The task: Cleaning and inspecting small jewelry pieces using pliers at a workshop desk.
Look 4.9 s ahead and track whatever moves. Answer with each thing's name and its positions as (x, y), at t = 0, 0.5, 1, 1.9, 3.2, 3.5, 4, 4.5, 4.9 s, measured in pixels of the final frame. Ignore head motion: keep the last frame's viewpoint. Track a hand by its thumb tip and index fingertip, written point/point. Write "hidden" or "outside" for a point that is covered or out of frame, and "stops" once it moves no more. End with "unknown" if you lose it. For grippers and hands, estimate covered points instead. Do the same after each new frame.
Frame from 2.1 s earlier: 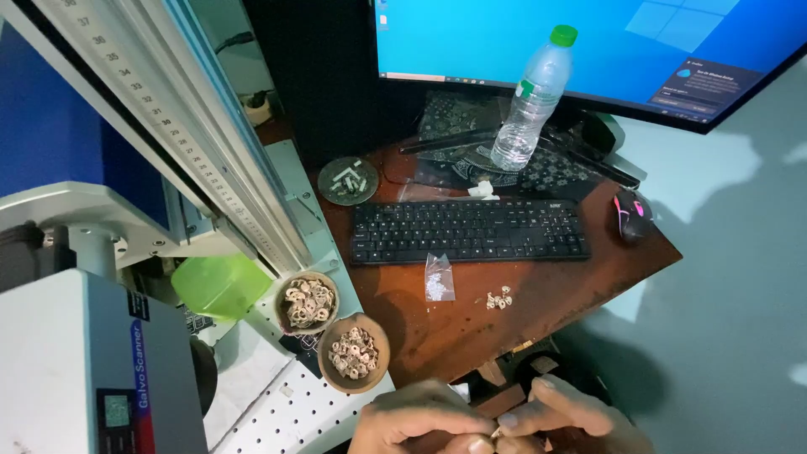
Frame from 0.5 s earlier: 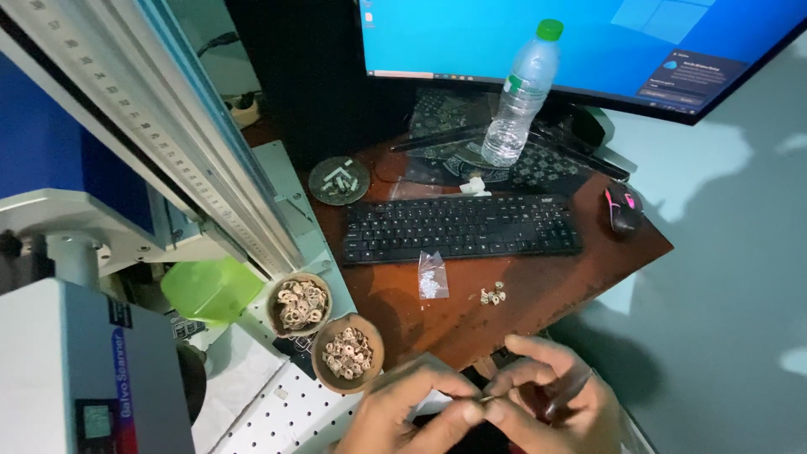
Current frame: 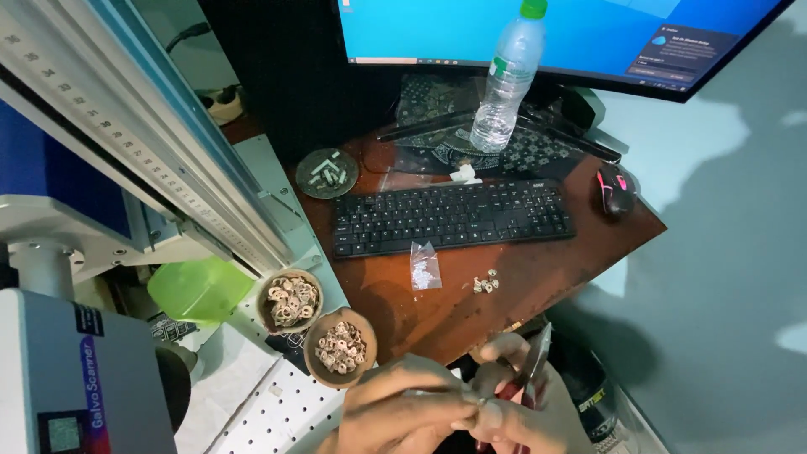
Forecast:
red-handled pliers: (527, 381) (538, 402) (546, 411) (544, 400) (537, 398) (540, 398) (514, 368) (553, 409) outside
small rose-gold jewelry piece: (483, 402) (475, 423) (478, 428) (477, 421) (477, 427) (474, 422) (451, 392) (453, 395) outside
left hand: (464, 420)/(478, 397) (460, 409)/(474, 401) (461, 417)/(477, 418) (466, 413)/(478, 408) (462, 418)/(475, 415) (465, 411)/(474, 404) (441, 385)/(449, 378) (440, 389)/(444, 387) outside
right hand: (483, 406)/(482, 351) (487, 416)/(490, 368) (482, 436)/(496, 377) (486, 424)/(495, 374) (486, 420)/(487, 366) (488, 419)/(492, 372) (521, 367)/(491, 340) (574, 400)/(525, 431) outside

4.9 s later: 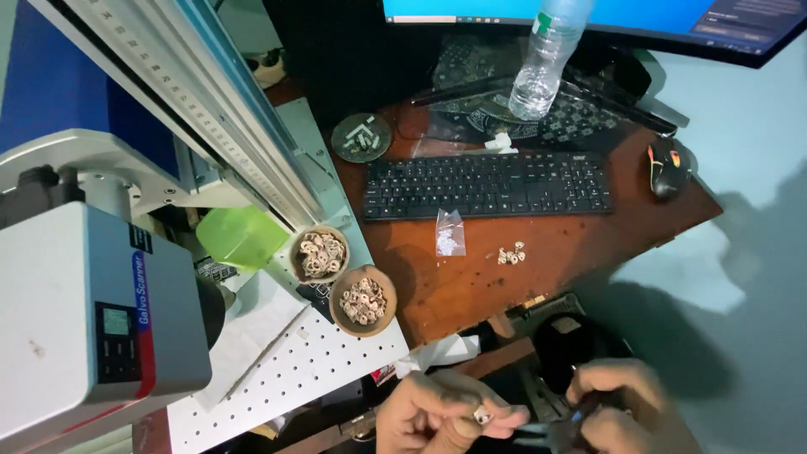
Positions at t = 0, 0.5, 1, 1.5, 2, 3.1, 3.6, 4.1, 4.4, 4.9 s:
red-handled pliers: (565, 433) (548, 448) (545, 452) outside outside outside (528, 453) (536, 433) stops
small rose-gold jewelry piece: (483, 415) (482, 435) (479, 444) (475, 448) (469, 448) (458, 443) (459, 440) (459, 423) (471, 438) (479, 445)
left hand: (478, 434)/(464, 405) outside/(464, 423) (462, 447)/(473, 431) outside/(452, 436) outside/(451, 436) outside/(439, 434) (438, 452)/(444, 432) (450, 418)/(451, 413) (457, 427)/(465, 416) (466, 438)/(472, 425)
right hand: (565, 431)/(587, 445) (573, 427)/(590, 399) (560, 439)/(573, 408) outside/(569, 408) outside/(566, 419) outside/(552, 415) (549, 453)/(545, 408) (541, 430)/(572, 436) (530, 437)/(587, 442) (535, 441)/(591, 444)

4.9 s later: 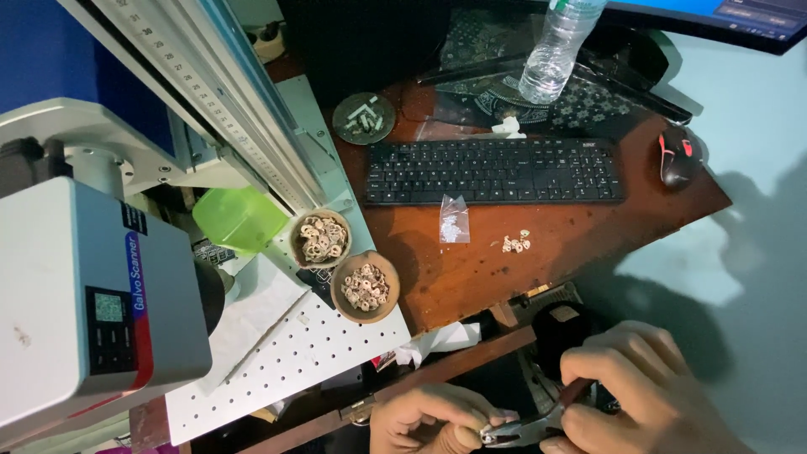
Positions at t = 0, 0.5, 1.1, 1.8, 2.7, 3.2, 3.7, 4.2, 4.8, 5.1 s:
red-handled pliers: (545, 428) (545, 428) (540, 425) (538, 428) (506, 430) (502, 426) (491, 409) (503, 411) (541, 433) (543, 448)
small rose-gold jewelry piece: (488, 436) (485, 431) (480, 428) (480, 428) (463, 411) (460, 398) (449, 381) (449, 376) (471, 422) (481, 448)
left hand: (474, 429)/(481, 416) (478, 425)/(480, 413) (473, 422)/(475, 408) (467, 431)/(469, 411) (451, 413)/(451, 402) (460, 406)/(451, 391) (449, 391)/(441, 388) (448, 387)/(438, 384) (459, 431)/(466, 419) (474, 442)/(473, 437)
right hand: (542, 431)/(599, 435) (537, 430)/(593, 438) (536, 422)/(582, 432) (531, 434)/(572, 435) (513, 437)/(506, 449) (523, 436)/(513, 428) (486, 425)/(498, 418) (497, 421)/(510, 417) (503, 439)/(493, 416) outside/(492, 441)

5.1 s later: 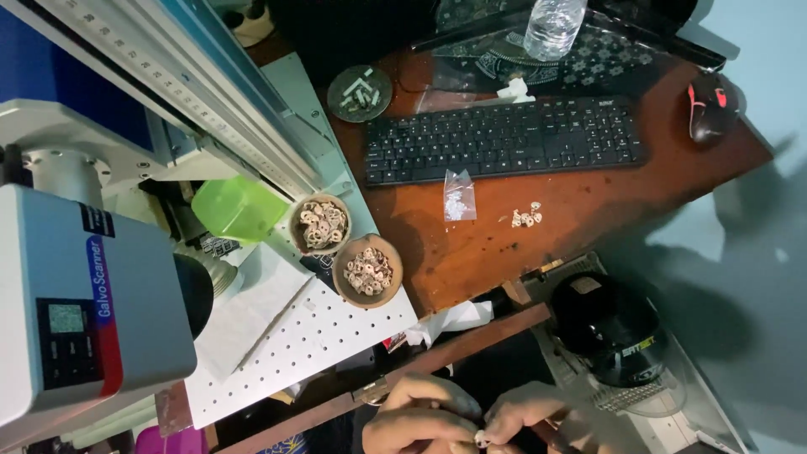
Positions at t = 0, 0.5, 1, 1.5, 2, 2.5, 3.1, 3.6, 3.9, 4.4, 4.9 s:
red-handled pliers: (550, 436) (541, 439) (540, 438) (541, 439) (539, 428) (538, 434) (537, 439) (545, 425) (551, 403) (555, 309) (557, 282)
small rose-gold jewelry piece: (482, 438) (481, 446) (482, 448) (483, 451) (486, 447) (491, 450) (489, 444) (488, 439) (484, 404) (486, 312) (510, 233)
left hand: (472, 434)/(472, 428) (471, 436)/(474, 438) (423, 433)/(461, 427) (444, 441)/(461, 423) (475, 445)/(481, 442) (478, 445)/(485, 446) (477, 451)/outside (483, 423)/(483, 431) (485, 400)/(484, 388) (489, 312)/(491, 326) (506, 241)/(508, 233)
right hand: outside/(496, 428) (511, 450)/(488, 443) outside/(498, 440) outside/(497, 436) outside/(495, 436) (523, 433)/(494, 437) (521, 399)/outside (503, 417)/(500, 438) (498, 389)/(508, 412) (524, 323)/(512, 315) (552, 293)/(531, 297)

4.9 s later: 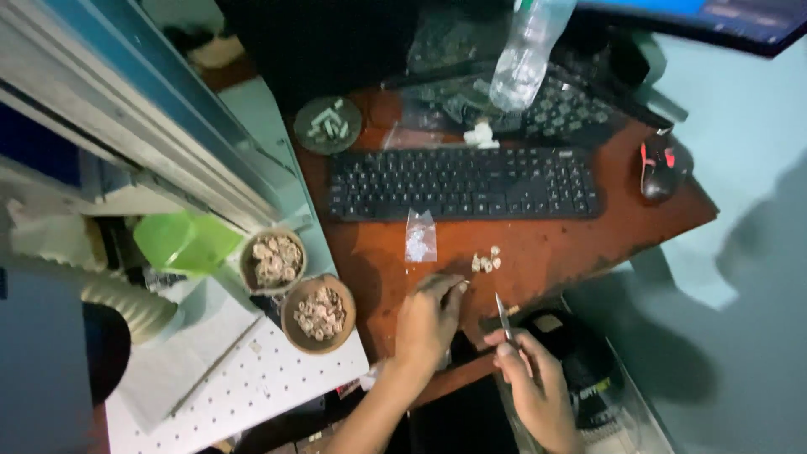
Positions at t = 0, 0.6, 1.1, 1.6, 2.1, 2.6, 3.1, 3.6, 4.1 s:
red-handled pliers: (509, 335) (493, 343) (426, 278) (415, 267) (424, 275) (419, 270) (426, 277) (489, 306) (488, 345)
small rose-gold jewelry piece: hidden hidden hidden hidden (325, 312) (340, 327) (406, 338) (394, 325) (408, 339)
left hand: (461, 291)/(464, 282) (351, 329)/(356, 306) (320, 318)/(324, 303) (316, 306)/(319, 306) (321, 316)/(330, 302) (342, 343)/(344, 325) (403, 342)/(413, 325) (385, 336)/(398, 304) (385, 346)/(394, 310)
right hand: (504, 347)/(484, 349) (490, 349)/(475, 341) (416, 280)/(421, 286) (413, 274)/(422, 267) (416, 279)/(415, 281) (412, 278)/(412, 278) (409, 287)/(422, 289) (432, 312)/(443, 297) (428, 342)/(443, 321)

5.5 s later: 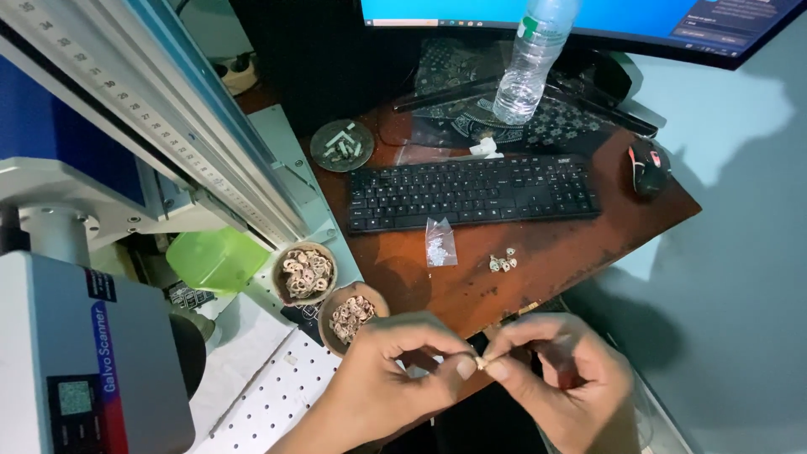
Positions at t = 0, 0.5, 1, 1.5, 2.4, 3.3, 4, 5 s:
red-handled pliers: (562, 363) (592, 377) (581, 397) (584, 411) (588, 411) (587, 376) (567, 370) (587, 430)
small rose-gold jewelry piece: (480, 362) (491, 346) (504, 376) (504, 383) (507, 389) (502, 381) (510, 418) (477, 385)
left hand: (472, 358)/(478, 358) (477, 355)/(481, 345) (495, 381)/(496, 360) (499, 389)/(497, 370) (492, 386)/(502, 381) (479, 379)/(496, 378) (502, 426)/(510, 401) (465, 370)/(472, 374)
right hand: (500, 357)/(505, 343) (509, 354)/(552, 335) (519, 382)/(550, 360) (524, 402)/(545, 378) (516, 390)/(511, 376) (515, 390)/(540, 327) (515, 414)/(519, 363) (565, 397)/(553, 445)

